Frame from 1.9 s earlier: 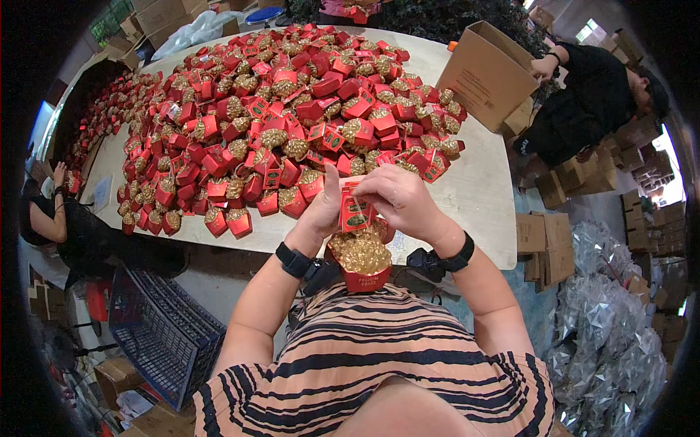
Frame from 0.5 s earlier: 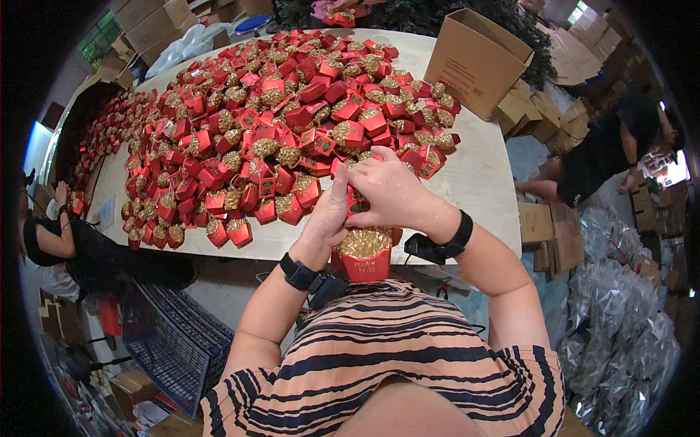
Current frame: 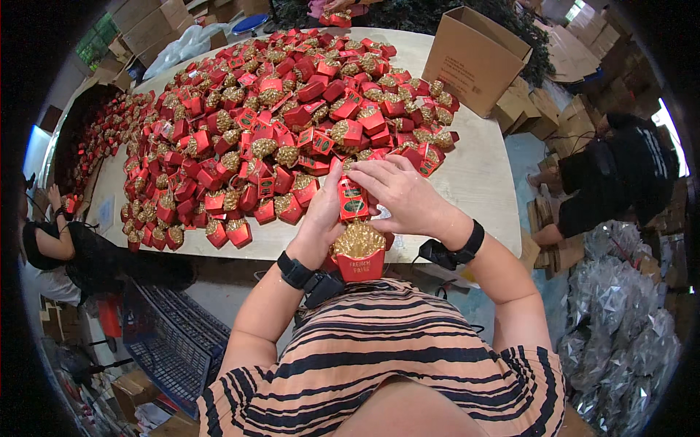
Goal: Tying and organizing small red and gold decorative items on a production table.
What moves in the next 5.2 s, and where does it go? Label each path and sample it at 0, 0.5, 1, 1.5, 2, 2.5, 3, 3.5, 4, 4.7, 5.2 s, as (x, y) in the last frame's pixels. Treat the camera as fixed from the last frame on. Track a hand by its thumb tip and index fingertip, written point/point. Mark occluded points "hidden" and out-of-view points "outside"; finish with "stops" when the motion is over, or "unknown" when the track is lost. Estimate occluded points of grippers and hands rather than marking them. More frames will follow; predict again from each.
bunch of red and gold french-fry ornaments with tags: (359, 237) (362, 239) (363, 237) (367, 237) (364, 233) (362, 223) (369, 221) (362, 220) (355, 222) (328, 208) (325, 201)
left hand: (327, 159)/(362, 171) (331, 158)/(372, 171) (370, 197)/(377, 182) (372, 197)/(379, 181) (373, 190)/(379, 184) (369, 174)/(375, 180) (374, 175)/(377, 178) (363, 170)/(370, 177) (360, 170)/(367, 176) (343, 184)/(339, 165) (341, 186)/(339, 164)
right hand: (375, 219)/(354, 172) (374, 222)/(357, 180) (374, 216)/(355, 176) (376, 216)/(356, 176) (373, 209)/(361, 171) (390, 186)/(391, 164) (368, 169)/(370, 159) (359, 164)/(359, 153) (357, 162)/(360, 153) (352, 178)/(354, 160) (357, 191)/(356, 180)

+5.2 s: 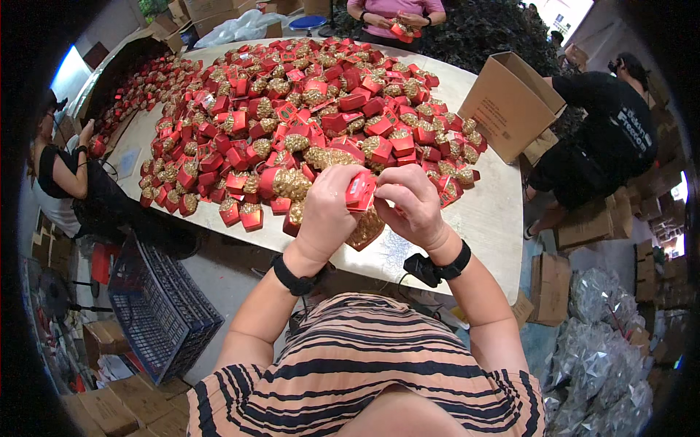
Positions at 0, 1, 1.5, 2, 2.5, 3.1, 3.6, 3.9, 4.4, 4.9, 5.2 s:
bunch of red and gold french-fry ornaments with tags: (345, 202) (356, 237) (360, 221) (361, 216) (373, 222) (367, 214) (374, 221) (387, 228) (369, 241) (371, 246) (371, 247)
left hand: (362, 193)/(365, 172) (380, 217)/(364, 158) (361, 195)/(372, 178) (338, 168)/(349, 155) (375, 199)/(387, 190) (382, 225)/(401, 214) (382, 234)/(406, 225) (390, 244)/(410, 232) (352, 168)/(383, 184) (378, 195)/(387, 194) (381, 198)/(389, 190)
right hand: (376, 201)/(378, 188) (370, 189)/(369, 183) (393, 157)/(390, 161) (400, 161)/(396, 164) (404, 162)/(401, 164) (402, 160)/(399, 163) (407, 159)/(405, 160) (421, 157)/(419, 158) (388, 230)/(387, 221) (380, 229)/(383, 188) (376, 227)/(376, 195)

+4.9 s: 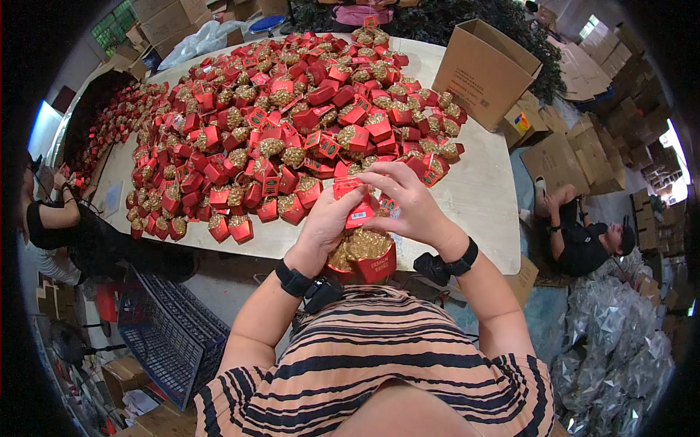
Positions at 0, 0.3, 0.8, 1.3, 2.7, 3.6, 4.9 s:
bunch of red and gold french-fry ornaments with tags: (361, 240) (362, 241) (359, 241) (355, 235) (352, 219) (356, 230) (300, 246)
left hand: (360, 187)/(369, 185) (364, 190)/(371, 180) (366, 195)/(372, 178) (367, 190)/(370, 184) (355, 184)/(358, 171) (363, 180)/(369, 179) (283, 217)/(288, 213)
right hand: (368, 223)/(362, 180) (364, 221)/(358, 188) (360, 218)/(350, 175) (363, 210)/(353, 167) (351, 188)/(355, 164) (360, 202)/(347, 166) (396, 210)/(397, 209)

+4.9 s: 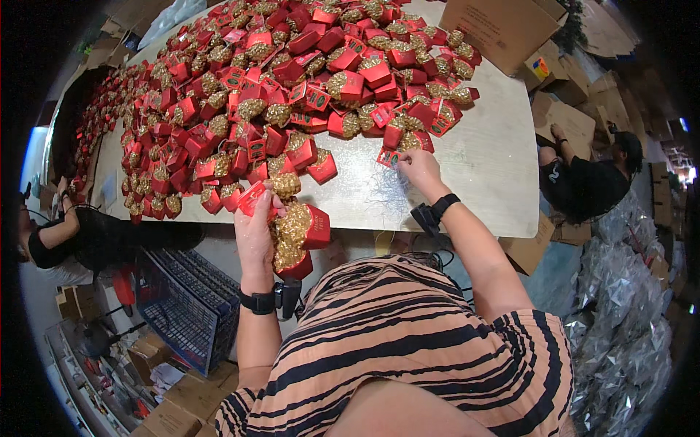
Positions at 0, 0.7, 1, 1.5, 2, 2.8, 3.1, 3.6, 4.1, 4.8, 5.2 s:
bunch of red and gold french-fry ornaments with tags: (288, 222) (317, 208) (311, 208) (305, 215) (316, 216) (352, 201) (350, 205) stops
thin clear plastic tie: hidden hidden hidden hidden (381, 172) (364, 151) (351, 157) (341, 164) stops
left hand: (264, 192)/(272, 186) (308, 168)/(315, 163) (299, 167)/(307, 162) (296, 177)/(304, 176) (317, 176)/(323, 175) (357, 153)/(360, 158) (356, 152)/(360, 159) (355, 158)/(361, 157) (358, 161)/(364, 159) stops
right hand: (401, 163)/(402, 161) (412, 142)/(411, 141) (421, 176)/(420, 166) (401, 241)/(398, 236) (387, 172)/(388, 174) (380, 157)/(379, 154) (364, 162)/(365, 158) (354, 174)/(357, 168) (358, 171)/(355, 166) (361, 171)/(361, 168) (360, 169)/(357, 163)

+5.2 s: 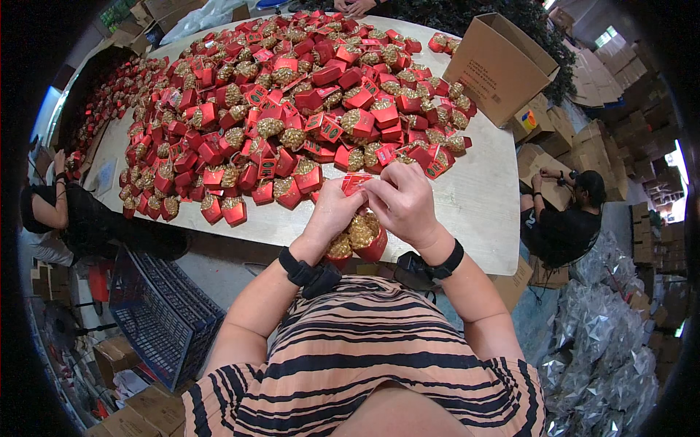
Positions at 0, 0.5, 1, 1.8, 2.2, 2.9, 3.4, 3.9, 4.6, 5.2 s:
right hand: (373, 193)/(373, 187) (374, 193)/(372, 188) (374, 195)/(374, 190) (374, 197)/(375, 188) (375, 197)/(381, 195) (380, 202)/(385, 200) (384, 205)/(389, 202) (382, 203)/(389, 200) (385, 201)/(390, 196) (385, 196)/(391, 197)

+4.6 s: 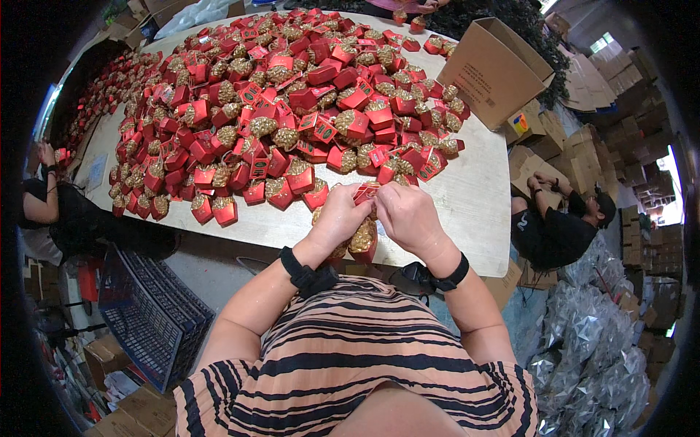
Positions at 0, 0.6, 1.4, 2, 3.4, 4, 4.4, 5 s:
bunch of red and gold french-fry ornaments with tags: (360, 231) (359, 230) (358, 230) (356, 231) (335, 211) (344, 219) stops
right hand: (380, 204)/(385, 199) (380, 200)/(386, 201) (379, 199)/(385, 204) (382, 200)/(382, 206) (383, 211)/(383, 205) (379, 216)/(380, 212) stops

